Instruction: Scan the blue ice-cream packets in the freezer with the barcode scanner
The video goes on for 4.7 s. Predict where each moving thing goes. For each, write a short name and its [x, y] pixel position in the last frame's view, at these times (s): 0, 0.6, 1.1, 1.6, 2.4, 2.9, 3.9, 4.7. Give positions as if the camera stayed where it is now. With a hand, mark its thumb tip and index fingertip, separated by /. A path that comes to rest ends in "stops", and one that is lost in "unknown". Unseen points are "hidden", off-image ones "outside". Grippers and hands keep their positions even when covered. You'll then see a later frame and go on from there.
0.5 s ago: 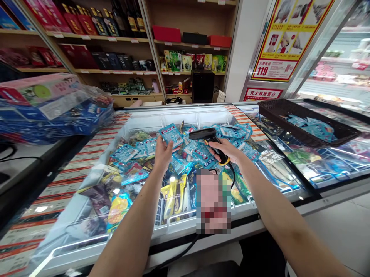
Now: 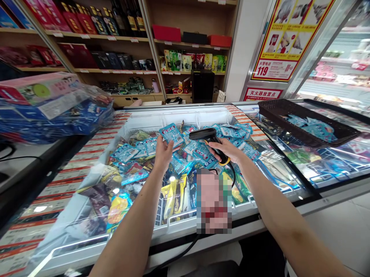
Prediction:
black and yellow barcode scanner: [211, 140] [215, 137] [216, 135] [222, 131] [219, 134] [214, 138] stops
blue ice-cream packet: [171, 135] [154, 137] [156, 139] [158, 140] [158, 140] [158, 140] hidden hidden
blue ice-cream packet: hidden hidden hidden [189, 143] [181, 134] [180, 133] [168, 132] [154, 139]
left hand: [176, 140]/[169, 134] [156, 142]/[151, 137] [162, 143]/[150, 131] [193, 143]/[192, 138] [181, 137]/[175, 138] [180, 139]/[174, 137] [165, 137]/[162, 134] [163, 146]/[165, 141]
right hand: [209, 145]/[208, 146] [213, 138]/[213, 142] [215, 136]/[213, 140] [223, 130]/[217, 135] [217, 135]/[217, 139] [213, 141]/[213, 144] stops

